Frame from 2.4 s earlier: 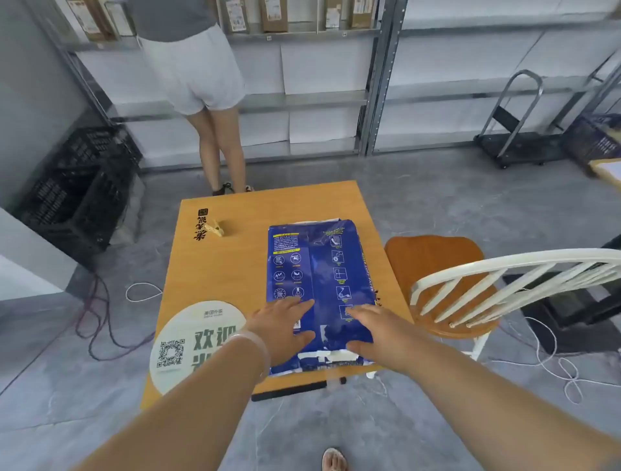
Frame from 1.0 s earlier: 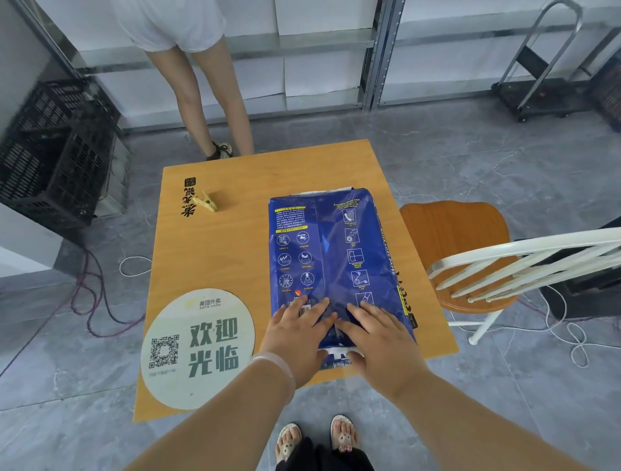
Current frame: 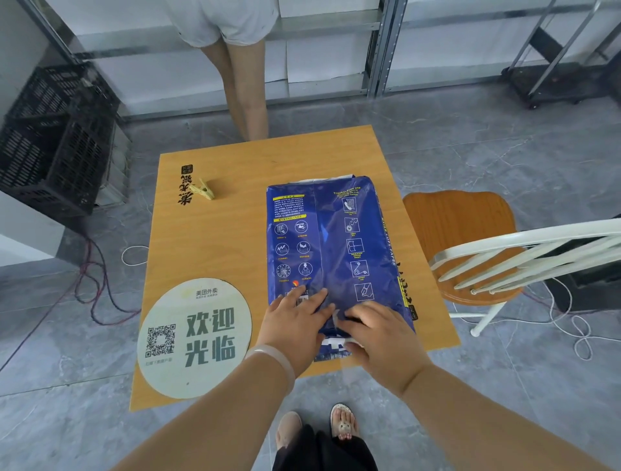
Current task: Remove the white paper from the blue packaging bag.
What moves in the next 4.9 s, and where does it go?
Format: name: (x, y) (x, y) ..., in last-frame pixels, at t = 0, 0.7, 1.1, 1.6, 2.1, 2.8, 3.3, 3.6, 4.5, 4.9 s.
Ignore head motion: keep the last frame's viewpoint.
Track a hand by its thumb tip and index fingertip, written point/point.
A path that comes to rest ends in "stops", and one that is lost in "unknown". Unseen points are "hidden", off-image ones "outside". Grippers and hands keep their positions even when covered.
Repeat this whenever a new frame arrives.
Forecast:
left hand: (326, 326)/(335, 295) (324, 326)/(334, 295) (324, 339)/(333, 293) (313, 329)/(333, 290) (299, 334)/(328, 277) (254, 304)/(258, 280) (250, 311)/(260, 263) (260, 344)/(276, 337) (278, 304)/(281, 302) (287, 317)/(284, 304)
right hand: (350, 351)/(341, 329) (360, 391)/(342, 359) (351, 357)/(346, 312) (354, 337)/(345, 308) (367, 312)/(357, 266) (425, 283)/(412, 248) (433, 298)/(449, 235) (421, 295)/(395, 279) (410, 307)/(404, 301) (386, 317)/(375, 298)

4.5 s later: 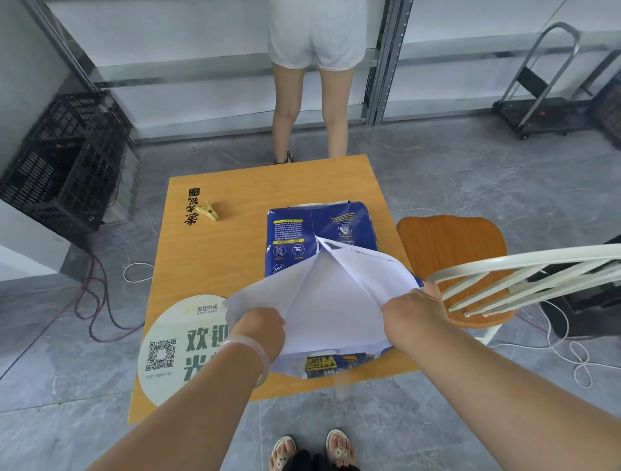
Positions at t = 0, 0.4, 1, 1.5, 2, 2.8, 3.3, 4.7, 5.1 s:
stack of white paper: (330, 311) (330, 311) (330, 311) (330, 311) (330, 311) (335, 310) (334, 312) (333, 330) (339, 347)
left hand: (275, 320)/(278, 319) (283, 333)/(280, 321) (268, 351)/(280, 356) (262, 349)/(275, 353) (269, 350)/(280, 343) (274, 342)/(269, 335) (271, 350)/(270, 347) (286, 346)/(286, 346) (284, 362)/(286, 354)
right hand: (400, 325)/(394, 320) (376, 334)/(367, 317) (388, 337)/(390, 300) (388, 333)/(387, 300) (401, 340)/(395, 329) (390, 331)/(391, 335) (395, 334)/(391, 344) (381, 337)/(377, 335) (387, 350)/(379, 341)

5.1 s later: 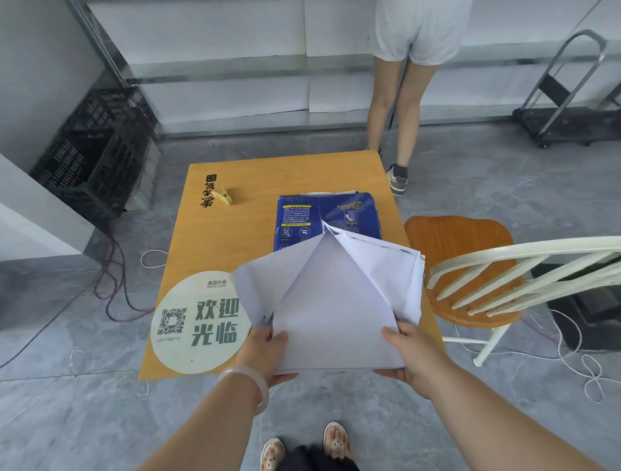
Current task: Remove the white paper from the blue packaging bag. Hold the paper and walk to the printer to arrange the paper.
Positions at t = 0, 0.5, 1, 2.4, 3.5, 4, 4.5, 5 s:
stack of white paper: (334, 309) (333, 351) (337, 436) hidden hidden hidden hidden hidden
left hand: (285, 332)/(287, 325) (270, 401)/(275, 398) outside unknown
right hand: (383, 328)/(376, 320) (392, 407)/(386, 399) outside unknown

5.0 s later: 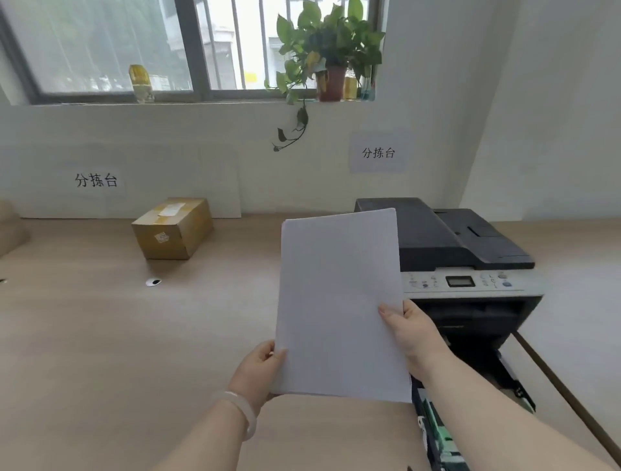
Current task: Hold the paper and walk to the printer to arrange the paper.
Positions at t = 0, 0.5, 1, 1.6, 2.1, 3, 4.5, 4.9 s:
stack of white paper: (342, 304) (331, 326) (325, 333) (331, 333) (311, 293) (334, 309) (327, 348) (323, 329)
left hand: (290, 348)/(294, 346) (295, 328)/(299, 332) (297, 348)/(301, 344) (307, 347)/(307, 344) (295, 317)/(296, 317) (257, 296)/(263, 297) (288, 355)/(289, 354) (289, 339)/(286, 338)
right hand: (376, 306)/(374, 303) (365, 324)/(361, 319) (351, 351)/(347, 339) (346, 353)/(343, 343) (345, 313)/(344, 311) (372, 308)/(367, 307) (365, 358)/(368, 348) (365, 328)/(362, 326)

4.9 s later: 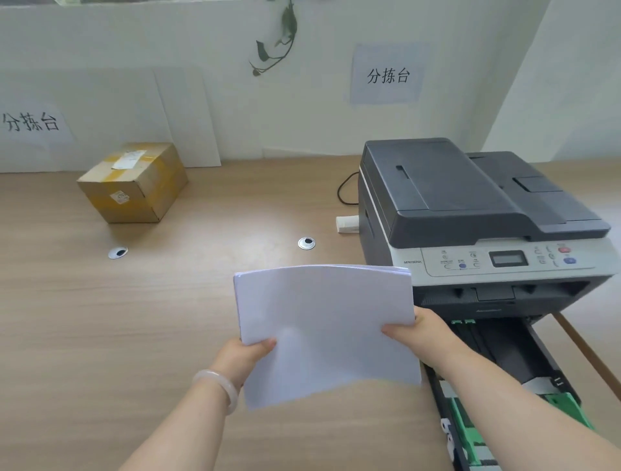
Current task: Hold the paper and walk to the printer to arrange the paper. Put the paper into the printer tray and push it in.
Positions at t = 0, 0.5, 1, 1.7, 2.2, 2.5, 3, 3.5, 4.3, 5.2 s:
stack of white paper: (327, 330) (332, 300) (354, 324) (333, 287) (336, 332) (331, 331) (343, 291) (434, 338) outside (521, 412)
left hand: (282, 345)/(278, 340) (269, 313)/(272, 301) (310, 302)/(308, 248) (296, 293)/(302, 292) (307, 344)/(309, 344) (306, 347)/(307, 343) (314, 317)/(315, 320) (378, 324)/(384, 322) (484, 443)/(482, 429) (474, 402)/(465, 389)
right hand: (384, 329)/(380, 326) (397, 283)/(392, 277) (388, 278)/(381, 282) (380, 293)/(372, 285) (372, 356)/(364, 352) (371, 353)/(363, 349) (391, 303)/(383, 302) (509, 308)/(487, 303) outside/(620, 468) (573, 399)/(561, 402)

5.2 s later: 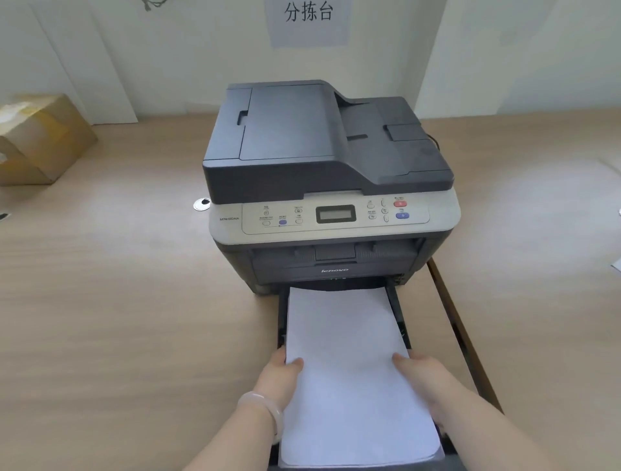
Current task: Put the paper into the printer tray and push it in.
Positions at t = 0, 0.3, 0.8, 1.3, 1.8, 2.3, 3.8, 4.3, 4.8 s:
stack of white paper: (349, 371) (348, 364) (345, 345) (345, 343) (345, 346) (342, 346) (344, 341) (339, 303) (335, 284)
black printer paper tray: (351, 381) (351, 381) (351, 381) (351, 381) (348, 364) (346, 364) (348, 363) (342, 323) (338, 298)
left hand: (298, 362)/(302, 350) (295, 355)/(296, 343) (302, 326)/(299, 320) (294, 310)/(299, 323) (282, 356)/(279, 347) (298, 373)/(293, 345) (279, 448)/(288, 372) (280, 353)/(239, 289) (280, 313)/(229, 262)
right hand: (395, 358)/(391, 362) (392, 346)/(390, 340) (380, 320)/(386, 317) (388, 321)/(396, 317) (418, 365)/(412, 348) (399, 379)/(404, 340) (434, 444)/(413, 382) (409, 354)/(420, 292) (396, 310)/(429, 255)

